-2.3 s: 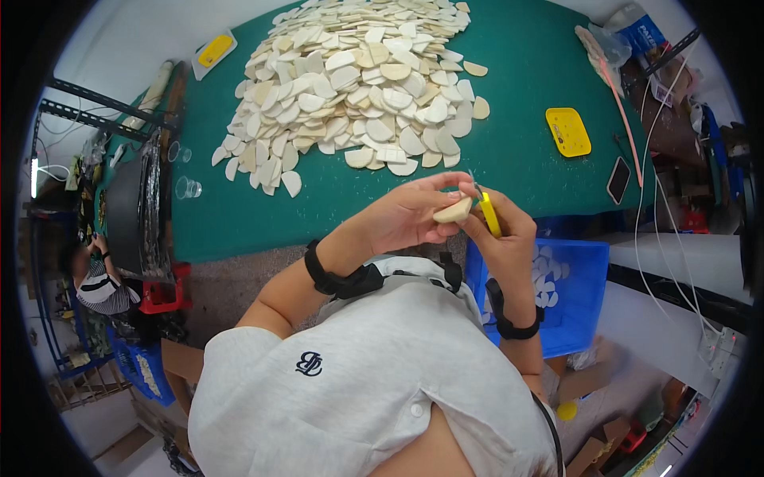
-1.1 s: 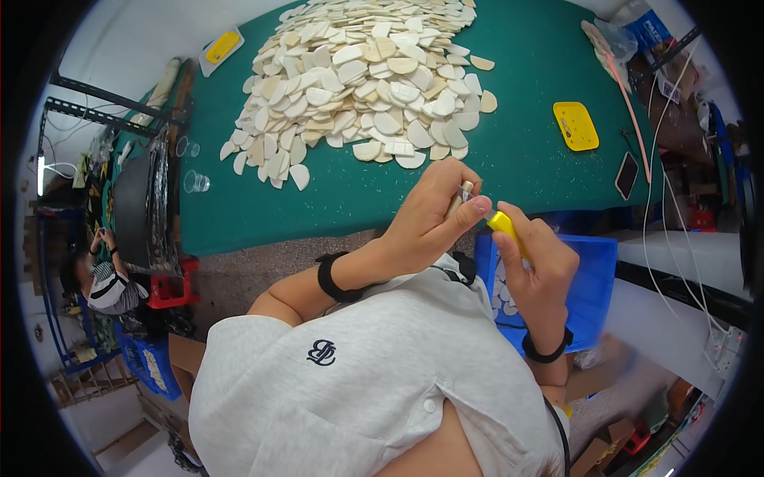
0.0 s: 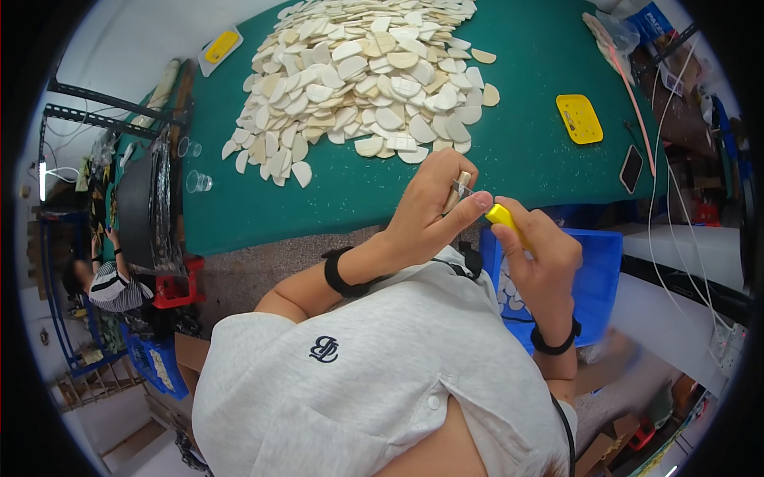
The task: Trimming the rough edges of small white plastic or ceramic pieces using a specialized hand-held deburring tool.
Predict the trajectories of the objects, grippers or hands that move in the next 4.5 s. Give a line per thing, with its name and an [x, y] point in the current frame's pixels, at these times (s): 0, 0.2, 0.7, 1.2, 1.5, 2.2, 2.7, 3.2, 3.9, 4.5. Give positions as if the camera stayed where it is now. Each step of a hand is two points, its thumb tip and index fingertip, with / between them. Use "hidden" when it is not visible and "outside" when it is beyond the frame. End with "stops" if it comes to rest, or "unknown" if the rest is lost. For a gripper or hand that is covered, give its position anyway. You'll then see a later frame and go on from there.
yellow utility knife: [499, 216] [497, 215] [492, 216] [490, 216] [506, 209] [491, 216] [492, 213] [532, 206] [495, 235] [488, 235]
cream half-round piece: [456, 193] [456, 190] [450, 195] [444, 199] [445, 196] [447, 197] [446, 199] [432, 205] [450, 218] [442, 223]
left hand: [487, 198]/[465, 193] [483, 192]/[465, 191] [479, 198]/[460, 193] [478, 200]/[455, 196] [477, 201]/[459, 196] [478, 200]/[461, 196] [479, 204]/[453, 205] [441, 158]/[439, 206] [480, 226]/[466, 217] [478, 227]/[457, 223]
right hand: [496, 226]/[507, 200] [493, 228]/[505, 200] [487, 231]/[499, 203] [488, 227]/[499, 202] [496, 221]/[507, 196] [487, 228]/[499, 201] [490, 223]/[502, 198] [527, 215]/[532, 195] [489, 244]/[500, 218] [485, 247]/[496, 222]

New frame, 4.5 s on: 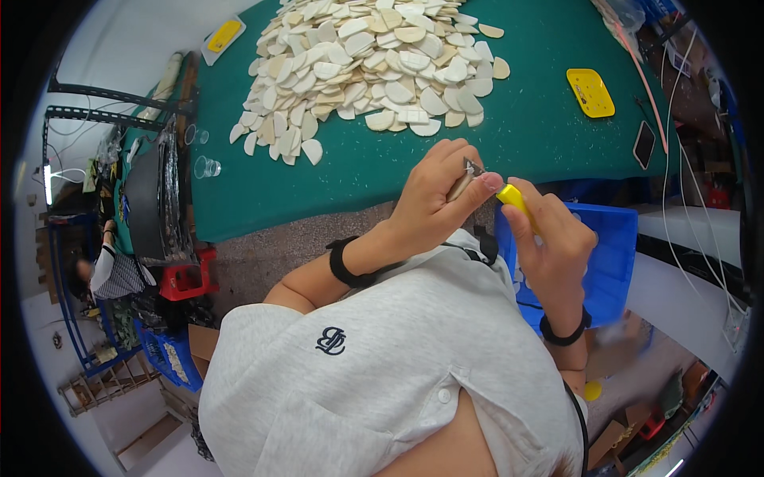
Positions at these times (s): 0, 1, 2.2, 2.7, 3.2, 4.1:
yellow utility knife: [510, 196] [544, 181] [533, 172] [558, 174] [531, 180] [519, 190]
off-white half-round piece: [380, 119] [380, 119] [494, 161] [479, 144] [481, 158] [469, 174]
left hand: [500, 185]/[476, 184] [456, 110]/[514, 173] [493, 181]/[494, 129] [504, 170]/[513, 141] [513, 170]/[502, 151] [506, 174]/[487, 167]
right hand: [507, 209]/[517, 182] [520, 184]/[522, 165] [517, 175]/[519, 173] [550, 175]/[540, 165] [528, 189]/[535, 162] [518, 203]/[528, 174]

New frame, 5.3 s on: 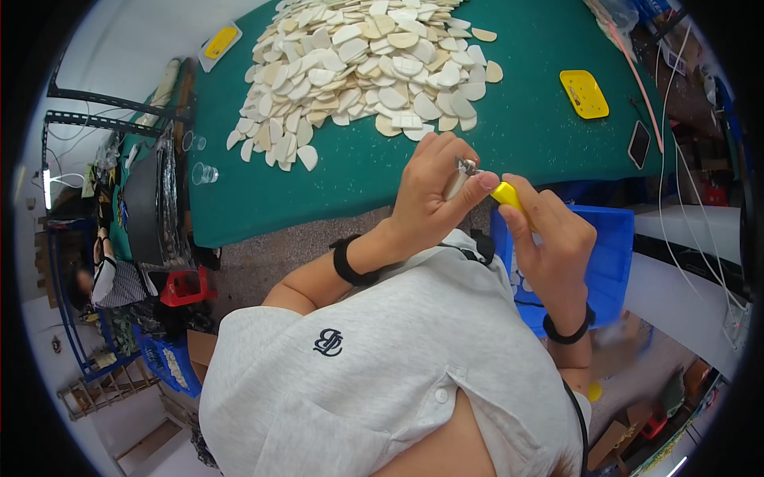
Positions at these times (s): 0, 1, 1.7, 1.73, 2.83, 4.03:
yellow utility knife: [505, 194] [503, 195] [538, 170] [539, 169] [540, 216] [484, 187]
off-white half-round piece: [457, 180] [458, 173] [455, 184] [452, 188] [465, 207] [431, 164]
left hand: [497, 182]/[469, 174] [486, 179]/[472, 176] [470, 186]/[476, 179] [463, 183]/[479, 174] [446, 152]/[487, 204] [454, 183]/[460, 149]
right hand: [504, 208]/[513, 176] [501, 207]/[506, 183] [529, 183]/[534, 165] [534, 182]/[537, 164] [503, 226]/[506, 194] [481, 200]/[487, 166]

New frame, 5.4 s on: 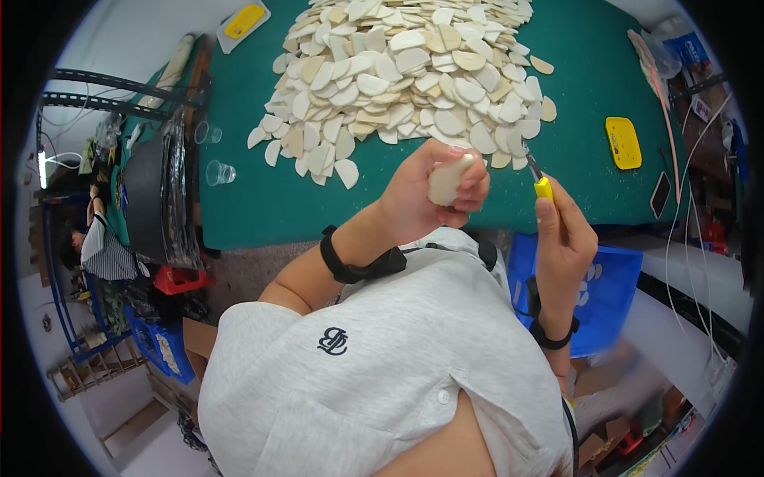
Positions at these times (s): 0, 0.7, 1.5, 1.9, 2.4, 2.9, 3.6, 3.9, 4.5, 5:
yellow utility knife: [543, 190] [541, 166] [514, 188] [510, 180] [551, 168] [542, 173] [559, 218] [591, 264] [545, 192] [522, 125]
off-white half-round piece: [449, 180] [489, 153] [468, 161] [460, 164] [459, 160] [460, 171] [536, 227] hidden hidden hidden
white half-round piece: [412, 60] [412, 60] [412, 60] [412, 60] [412, 60] [412, 60] [412, 60] [412, 60] [406, 72] [457, 120]
left hand: [453, 144]/[458, 185] [500, 164]/[501, 167] [501, 170]/[478, 153] [497, 165]/[471, 155] [463, 141]/[470, 172] [442, 107]/[473, 174] [481, 168]/[464, 154] [424, 94]/[405, 68] [398, 109]/[408, 87] [473, 128]/[479, 126]
right hand: [539, 196]/[544, 177] [534, 175]/[534, 163] [511, 200]/[519, 172] [508, 193]/[517, 166] [547, 175]/[549, 163] [540, 181]/[538, 169] [546, 224]/[554, 227] [581, 265]/[591, 263] [540, 195]/[547, 190] [497, 132]/[498, 109]

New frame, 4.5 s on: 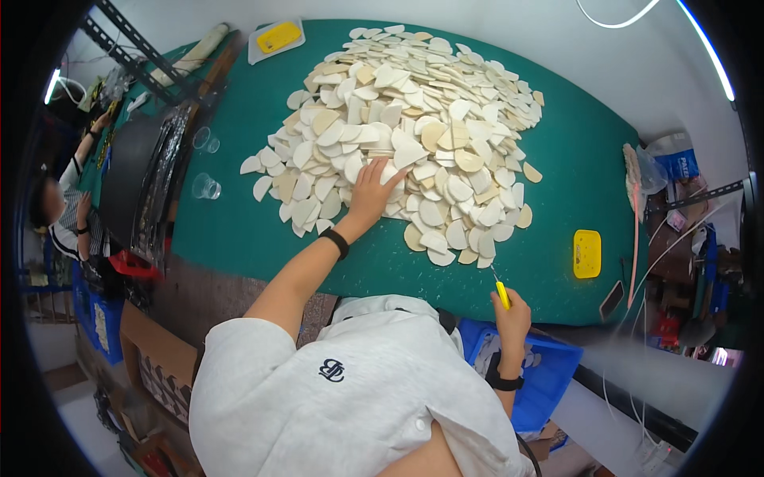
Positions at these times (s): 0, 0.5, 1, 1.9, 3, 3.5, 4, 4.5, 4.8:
yellow utility knife: [501, 292] [497, 248] [536, 273] [504, 273] [551, 320] [538, 300] [528, 272] [516, 316] [514, 325]
white half-round piece: [408, 155] [441, 250] [488, 293] [473, 317] [527, 315] hidden hidden hidden hidden
white half-round piece: [389, 197] [389, 197] [389, 197] [389, 197] [389, 197] [449, 226] [502, 333] [491, 350] [484, 360]
left hand: [389, 185]/[404, 168] [455, 244]/[460, 239] [468, 296]/[479, 257] [468, 276]/[480, 264] [401, 219]/[408, 201] [426, 206]/[430, 204] [477, 292]/[494, 250] [480, 298]/[500, 275] [479, 289]/[504, 280]
right hand: [496, 295]/[503, 290] [474, 250]/[481, 229] [507, 267]/[501, 254] [491, 270]/[466, 274] [539, 318]/[539, 318] [523, 298]/[525, 293] [504, 269]/[497, 260] [476, 296]/[492, 291] [482, 300]/[498, 298]

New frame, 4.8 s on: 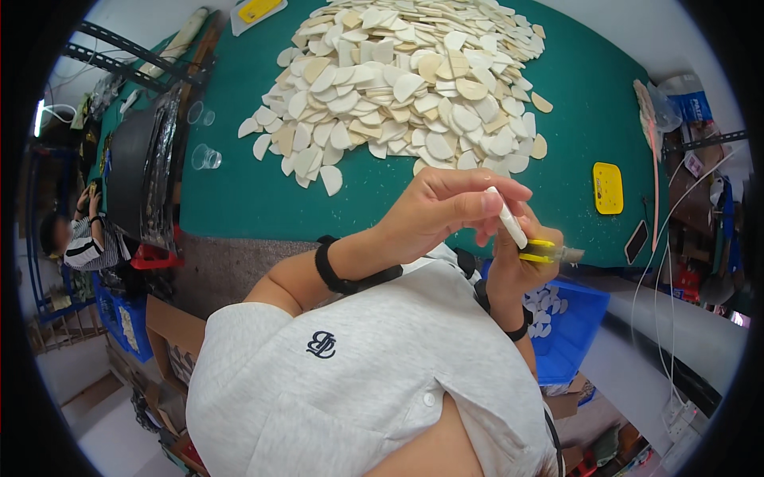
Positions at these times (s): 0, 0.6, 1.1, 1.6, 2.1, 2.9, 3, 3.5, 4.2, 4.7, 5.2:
yellow utility knife: [541, 250] [539, 253] [508, 259] [513, 227] [507, 228] [512, 221] [516, 222] [504, 232] stops
white half-round piece: [507, 217] [509, 217] [479, 187] [466, 195] [460, 200] [459, 202] [460, 200] [463, 203] [460, 209] [459, 209] [458, 214]
left hand: [495, 198]/[524, 192] [493, 190]/[527, 195] [492, 217]/[505, 167] [490, 219]/[492, 182] [494, 211]/[480, 199] [495, 211]/[472, 199] [496, 213]/[474, 197] [497, 217]/[475, 196] [492, 224]/[468, 193] [493, 221]/[464, 199] [491, 221]/[462, 203]
right hand: [502, 223]/[520, 220] [506, 222]/[521, 222] [479, 231]/[502, 217] [504, 236]/[519, 203] [500, 239]/[514, 205] [501, 231]/[517, 200] [503, 232]/[519, 201] [498, 243]/[510, 212] [496, 243]/[510, 214] stops

